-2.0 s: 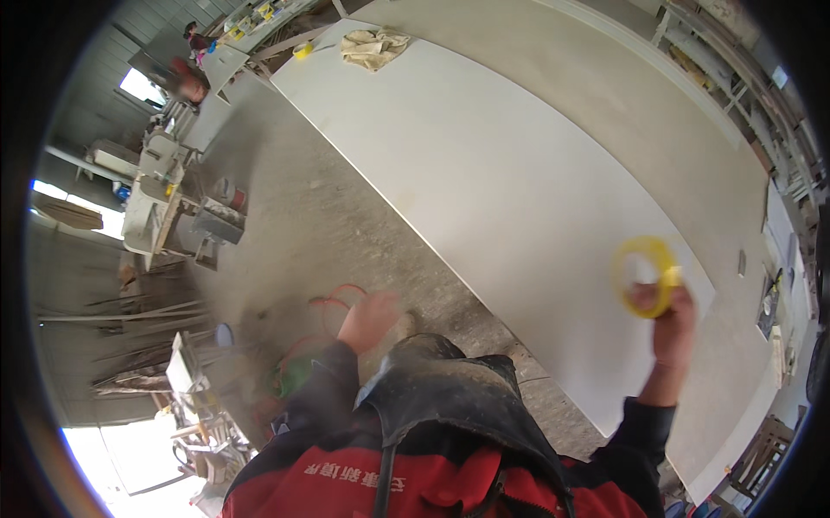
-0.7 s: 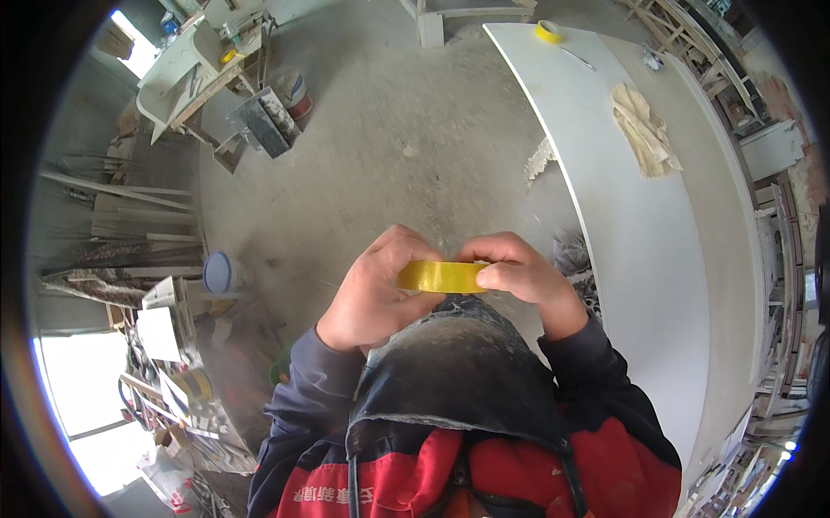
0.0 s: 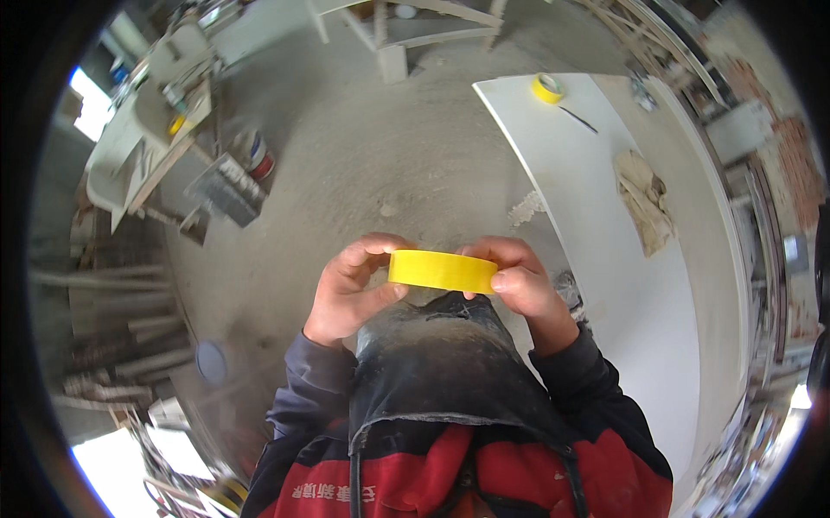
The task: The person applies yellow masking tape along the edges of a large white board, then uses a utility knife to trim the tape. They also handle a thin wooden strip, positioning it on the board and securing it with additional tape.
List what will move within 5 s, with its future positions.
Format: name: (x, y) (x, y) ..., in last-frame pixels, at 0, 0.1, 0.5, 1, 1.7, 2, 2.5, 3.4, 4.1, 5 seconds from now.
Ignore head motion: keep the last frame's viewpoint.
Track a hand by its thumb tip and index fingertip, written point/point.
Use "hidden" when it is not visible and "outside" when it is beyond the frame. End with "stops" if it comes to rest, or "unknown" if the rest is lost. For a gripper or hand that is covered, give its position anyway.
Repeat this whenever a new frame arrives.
yellow tape roll: (442, 272) (428, 242) (411, 176) (437, 200) (456, 215) (453, 202) (489, 218) (549, 254) (594, 304) (617, 383)
left hand: (407, 291)/(404, 251) (396, 257)/(398, 216) (381, 180)/(401, 142) (413, 211)/(446, 177) (415, 209)/(446, 172) (421, 214)/(449, 179) (461, 219)/(497, 191) (523, 243)/(570, 243) (577, 295)/(626, 290) (596, 375)/(644, 376)
right hand: (494, 281)/(452, 264) (469, 259)/(437, 240) (433, 197)/(423, 191) (440, 204)/(436, 206) (456, 220)/(452, 221) (479, 220)/(463, 209) (512, 246)/(500, 227) (548, 275)/(560, 257) (587, 335)/(610, 313) (622, 400)/(634, 391)

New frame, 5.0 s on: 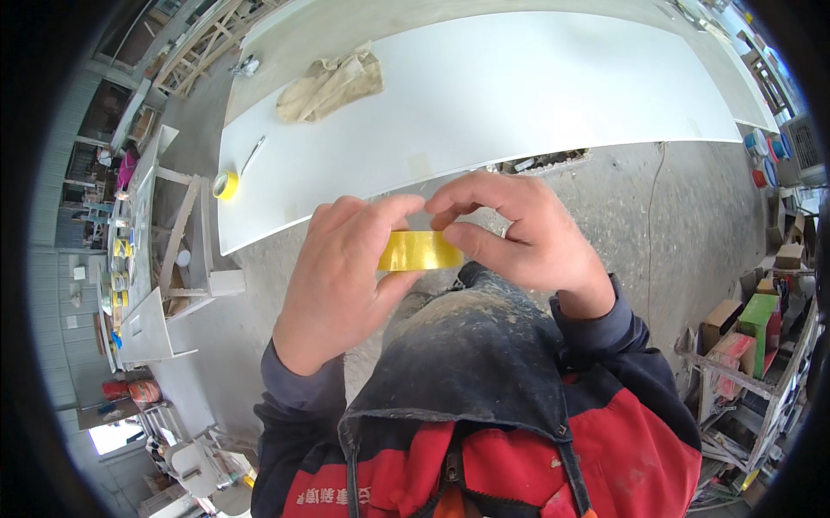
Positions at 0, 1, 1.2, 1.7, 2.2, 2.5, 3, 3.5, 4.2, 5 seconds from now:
yellow tape roll: (418, 250) (412, 270) (411, 274) (408, 276) (400, 269) (404, 258) (343, 283) (511, 158) (550, 158) (546, 154)
left hand: (411, 269)/(417, 203) (429, 288)/(411, 204) (428, 296)/(406, 211) (420, 295)/(392, 209) (399, 284)/(373, 227) (409, 262)/(374, 237) (317, 289)/(314, 292) (211, 282)/(216, 286) (235, 253)/(236, 257) (237, 254)/(238, 257)
right hand: (456, 232)/(441, 217) (451, 255)/(457, 241) (461, 261)/(470, 248) (448, 261)/(425, 242) (421, 213)/(410, 223) (392, 239)/(382, 235) (358, 301)/(354, 285) (507, 165)/(527, 163) (545, 160)/(569, 164) (539, 154)/(565, 157)

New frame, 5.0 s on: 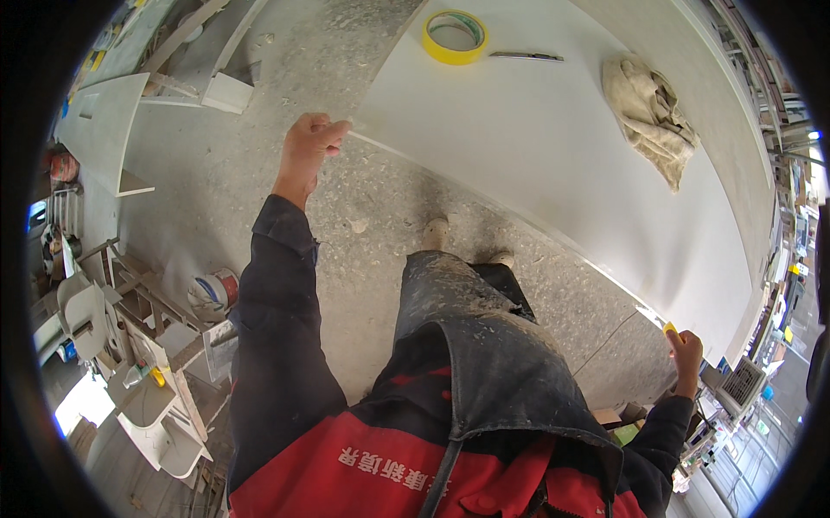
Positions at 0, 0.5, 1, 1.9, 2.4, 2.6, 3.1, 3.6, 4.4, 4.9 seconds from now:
yellow tape roll: (670, 330) (669, 327) (662, 321) (662, 313) (658, 304) (660, 304) (660, 305) (660, 305) (660, 313) (668, 323)
left hand: (345, 125)/(333, 123) (313, 129)/(306, 123) (302, 124)/(297, 123) (315, 130)/(317, 121) (328, 125)/(274, 117) (459, 209)/(452, 155) (322, 160)/(300, 113) (489, 243)/(505, 197) (603, 302)/(627, 277) (592, 299)/(611, 270)
right hand: (670, 330)/(674, 343) (663, 326)/(670, 335) (657, 322)/(663, 328) (647, 297)/(655, 309) (655, 301)/(664, 310) (655, 303)/(664, 310) (655, 305)/(665, 309) (655, 308)/(662, 312) (664, 315)/(661, 318) (667, 331)/(669, 329)

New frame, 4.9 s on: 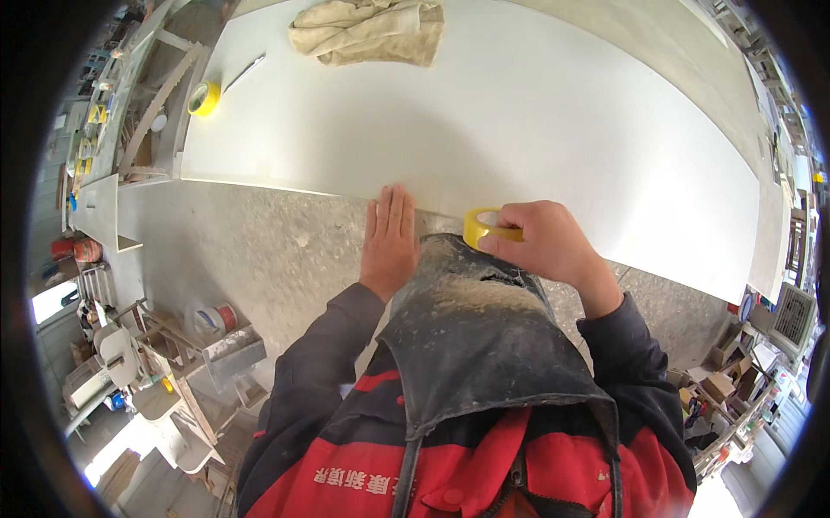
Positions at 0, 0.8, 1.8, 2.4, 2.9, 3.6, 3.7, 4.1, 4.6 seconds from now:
yellow tape roll: (493, 229) (603, 245) (669, 267) (666, 267) (672, 274) (648, 264) (644, 254) (627, 261) (634, 262)
slim metal utility knife: (244, 73) (244, 73) (244, 73) (244, 73) (244, 73) (243, 79) (226, 88) (346, 81) (642, 174)
right hand: (489, 242)/(511, 240) (600, 249)/(608, 246) (641, 264)/(639, 262) (634, 260)/(635, 258) (636, 257)/(638, 256) (637, 272)/(642, 272) (633, 265)/(637, 264) (626, 268)/(637, 272) (636, 270)/(636, 265)

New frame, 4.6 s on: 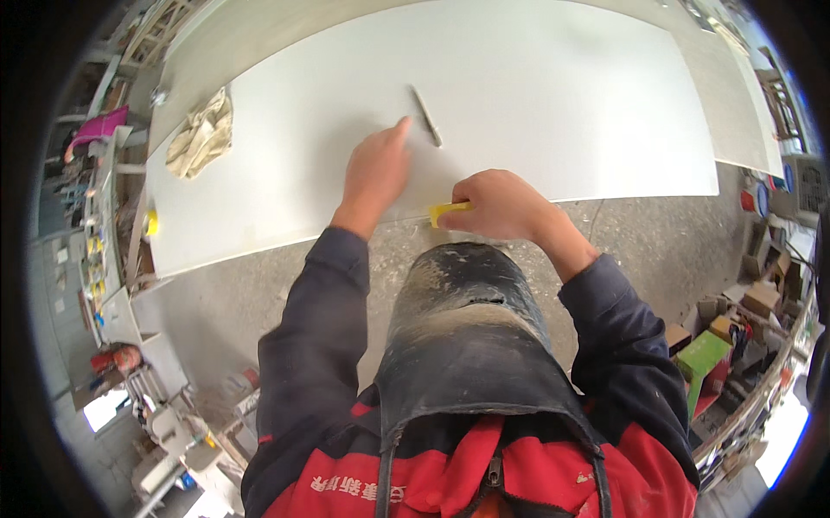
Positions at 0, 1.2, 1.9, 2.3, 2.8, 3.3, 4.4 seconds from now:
yellow tape roll: (450, 212) (744, 196) (719, 192) (718, 192) (716, 192) (713, 190) (714, 199)
left hand: (402, 155)/(400, 129) (366, 264)/(347, 228) (334, 276)/(308, 236) (334, 276)/(307, 238) (414, 260)/(385, 223) (668, 226)/(677, 194) (417, 204)/(396, 179)
right hand: (446, 222)/(468, 213) (740, 197)/(746, 201) (719, 194)/(721, 197) (717, 194)/(719, 196) stops

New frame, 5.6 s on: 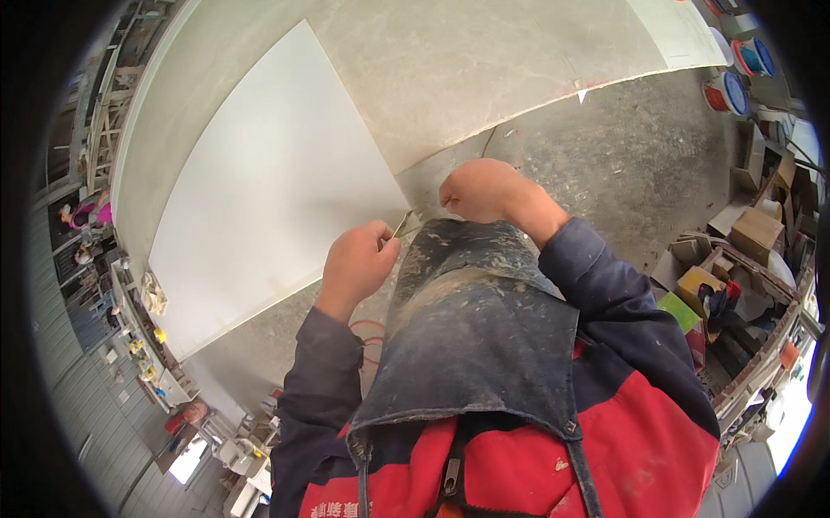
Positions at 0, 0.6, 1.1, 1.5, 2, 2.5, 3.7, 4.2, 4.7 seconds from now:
yellow tape roll: (449, 201) (449, 204) (454, 206) (536, 193) (279, 236) (206, 240) (169, 293) stops
slim metal utility knife: (396, 231) (395, 233) (404, 234) (331, 277) (280, 392) (260, 421) (173, 382) (163, 365) (169, 367)
left hand: (395, 241)/(388, 242) (392, 243)/(386, 247) (405, 241)/(397, 245) (343, 277)/(348, 281) (295, 375)/(302, 373) (275, 409)/(277, 407) (184, 369)/(186, 367) (184, 351)/(184, 343) (189, 349)/(193, 344)
right hand: (457, 203)/(455, 204) (457, 204)/(454, 204) (457, 203)/(455, 201) (530, 188)/(530, 179) (309, 225)/(288, 217) (224, 228)/(209, 228) (185, 372)/(183, 367) (176, 359)/(177, 358) (182, 367)/(185, 369)

